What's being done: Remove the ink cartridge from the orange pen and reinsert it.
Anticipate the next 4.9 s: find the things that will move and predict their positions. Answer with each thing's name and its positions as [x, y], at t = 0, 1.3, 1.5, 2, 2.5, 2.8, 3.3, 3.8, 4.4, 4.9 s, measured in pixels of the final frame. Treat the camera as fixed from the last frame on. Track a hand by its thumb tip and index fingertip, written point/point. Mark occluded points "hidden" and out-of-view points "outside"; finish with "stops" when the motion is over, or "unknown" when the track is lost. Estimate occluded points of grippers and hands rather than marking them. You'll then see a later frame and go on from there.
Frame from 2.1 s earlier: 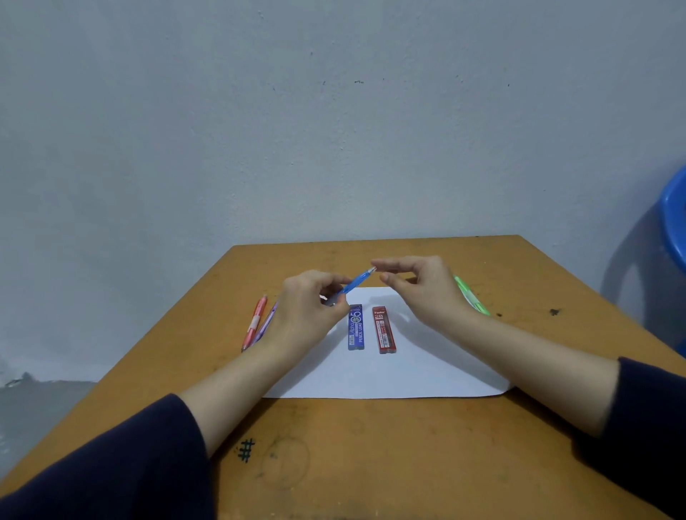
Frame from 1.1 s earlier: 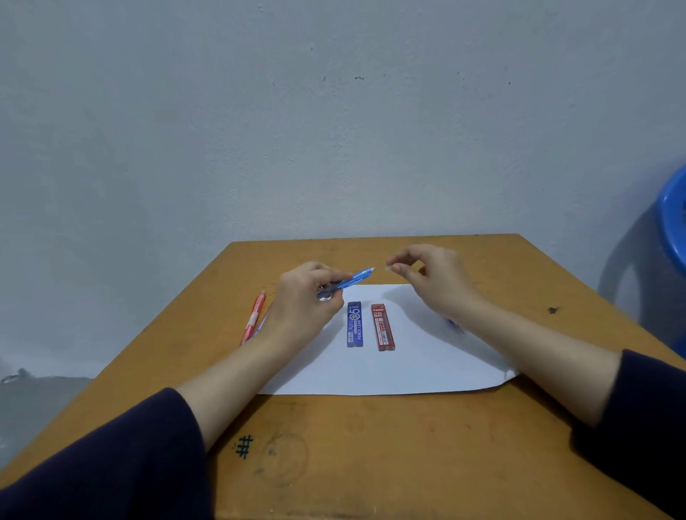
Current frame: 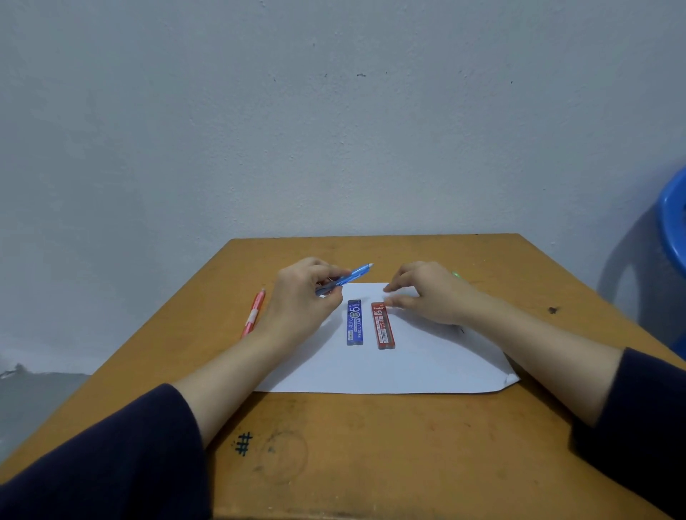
blue mechanical pencil: [339, 282] [343, 288] [342, 287] [342, 287] [344, 285] [350, 281] [376, 292] [414, 333] [407, 342] [407, 342]
small pencil eraser plug: [370, 265] [401, 266] [404, 291] [396, 308] stops
left hand: [335, 286]/[348, 267] [339, 292]/[353, 275] [338, 293]/[353, 275] [340, 290]/[353, 272] [343, 288]/[354, 269] [346, 284]/[358, 263] [364, 282]/[368, 268] [343, 300]/[332, 274] [342, 306]/[327, 279] [342, 306]/[327, 279]
right hand: [384, 298]/[383, 290] [407, 262]/[403, 266] [407, 287]/[405, 292] [397, 301]/[394, 300] [396, 276]/[390, 268] [384, 263]/[381, 255] [390, 257]/[390, 254] [404, 298]/[405, 301] [403, 307]/[403, 308] [370, 304]/[369, 279]

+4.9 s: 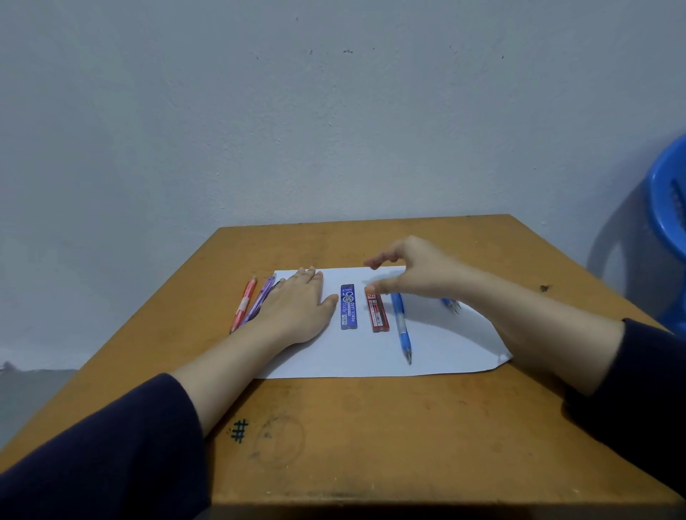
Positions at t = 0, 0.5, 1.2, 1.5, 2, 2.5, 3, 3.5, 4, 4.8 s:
red lead refill case: [377, 309] [376, 307] [356, 269] [351, 260] [352, 249] [354, 261] [354, 246] [371, 233] [368, 254] [372, 246]
left hand: [335, 291]/[319, 265] [337, 291]/[319, 265] [363, 270]/[355, 241] [349, 274]/[349, 241] [339, 262]/[343, 232] [339, 271]/[345, 247] [345, 259]/[343, 229] [353, 256]/[354, 233] [322, 238]/[364, 256] [301, 240]/[350, 255]
right hand: [363, 288]/[362, 263] [365, 323]/[365, 278] [375, 249]/[371, 237] [378, 250]/[371, 234] [374, 255]/[367, 227] [382, 258]/[370, 242] [371, 265]/[361, 243] [376, 232]/[370, 213] [384, 251]/[356, 229] [383, 240]/[371, 237]

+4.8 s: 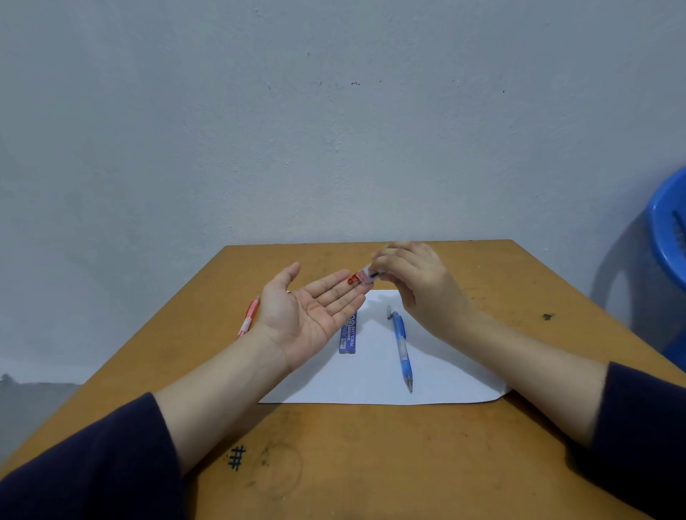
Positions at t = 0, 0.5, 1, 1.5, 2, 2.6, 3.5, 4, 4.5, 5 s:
red lead refill case: [375, 271] [375, 272] [374, 274] [379, 266] [382, 260] [383, 266] [385, 268] [385, 278] [365, 317] [362, 343]
thin pencil lead: hidden hidden hidden hidden [352, 267] [347, 261] [329, 274] stops
left hand: [305, 263]/[352, 278] [305, 264]/[353, 281] [305, 264]/[353, 282] [330, 268]/[351, 275] [356, 280]/[348, 262] [334, 258]/[337, 250] [325, 261]/[315, 236] stops
right hand: [386, 265]/[374, 262] [385, 268]/[374, 262] [386, 269]/[374, 268] [388, 267]/[379, 263] [382, 266]/[377, 258] [376, 271]/[374, 260] [382, 271]/[374, 237] [378, 267]/[375, 242] [360, 304]/[359, 281] [362, 321]/[360, 315]

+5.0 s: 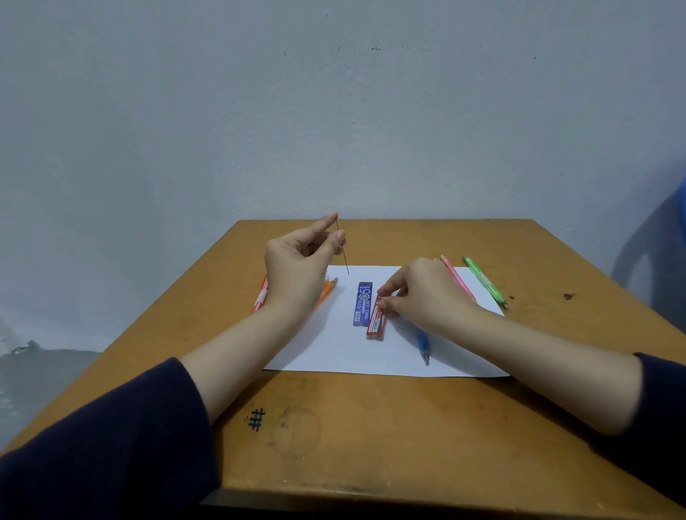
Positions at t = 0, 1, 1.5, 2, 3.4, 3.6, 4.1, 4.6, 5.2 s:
blue mechanical pencil: [422, 339] [422, 339] [422, 339] [424, 314] [405, 268] stops
thin pencil lead: [343, 248] [344, 249] [346, 251] [346, 250] [336, 225] [337, 225] [338, 227] stops
left hand: [339, 235]/[331, 210] [341, 236]/[334, 209] [343, 238]/[338, 212] [342, 237]/[338, 212] [322, 213]/[316, 201] [324, 211]/[316, 202] [325, 214]/[317, 204] [324, 213]/[315, 204] [331, 220]/[322, 209]
right hand: [378, 296]/[376, 289] [363, 323]/[368, 297] [396, 304]/[416, 253] [412, 301]/[414, 272] [389, 265]/[369, 233] stops

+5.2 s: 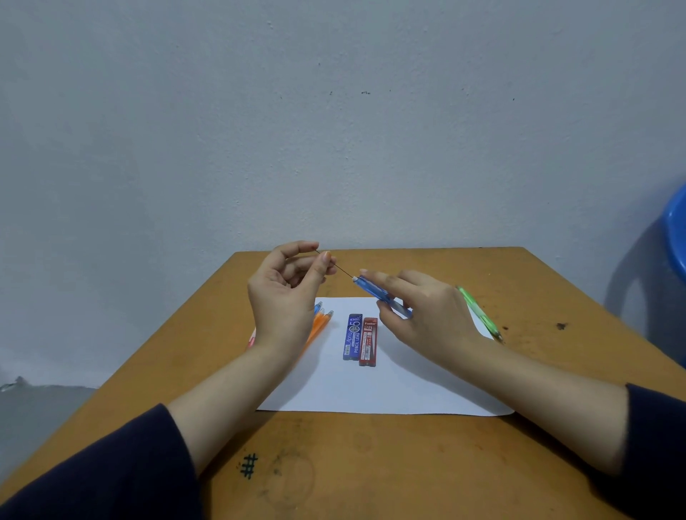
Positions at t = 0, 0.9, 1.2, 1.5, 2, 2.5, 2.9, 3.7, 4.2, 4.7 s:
blue mechanical pencil: [396, 306] [395, 306] [394, 305] [395, 305] [394, 304] [391, 303] [374, 297] [335, 311] [336, 284] [335, 289]
left hand: [324, 256]/[315, 246] [325, 257]/[317, 246] [325, 256]/[317, 245] [323, 256]/[314, 247] [324, 256]/[314, 247] [345, 270]/[341, 251] [353, 277]/[348, 253] [337, 263]/[341, 241] [340, 267]/[347, 246] [347, 277]/[356, 258]
right hand: [382, 299]/[364, 266] [384, 298]/[366, 271] [383, 297]/[366, 271] [384, 296]/[366, 271] [381, 296]/[367, 269] [379, 295]/[366, 267] [367, 300]/[364, 265] [401, 279]/[384, 263] [396, 324]/[399, 317] [399, 320]/[401, 318]

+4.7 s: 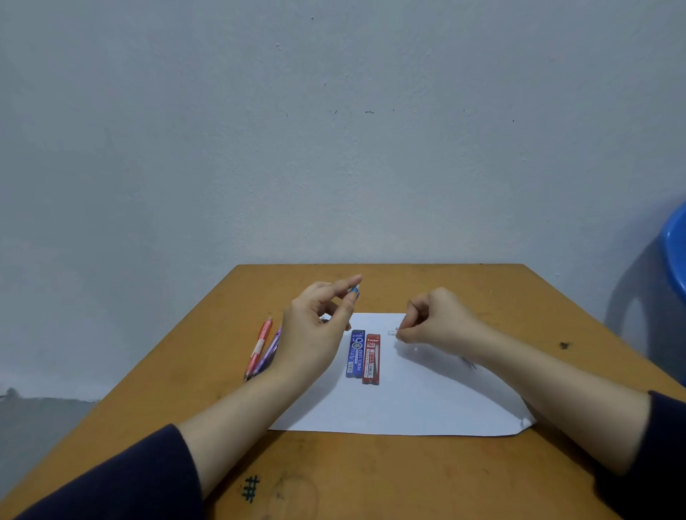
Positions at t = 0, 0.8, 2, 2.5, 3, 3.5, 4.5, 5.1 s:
blue mechanical pencil: [339, 306] [345, 317] [345, 322] [347, 319] [345, 318] [347, 322] stops
clear pencil cap: [393, 332] [393, 332] [393, 332] [393, 332] [393, 332] [391, 333] [384, 300] [386, 296]
small pencil eraser plug: [399, 331] [384, 295] [377, 307] [380, 304] [379, 304] [381, 307] [379, 303] hidden
left hand: [351, 294]/[360, 274] [366, 307]/[371, 291] [369, 318]/[371, 303] [370, 315]/[367, 306] [370, 316]/[368, 307] [370, 320]/[367, 309] [372, 314]/[369, 306] [363, 313]/[371, 295]
right hand: [402, 337]/[405, 336] [386, 296]/[381, 286] [380, 311]/[376, 300] [378, 308]/[383, 301] [400, 313]/[389, 305] [394, 330]/[377, 325] [388, 298]/[381, 289] [386, 298]/[380, 288]

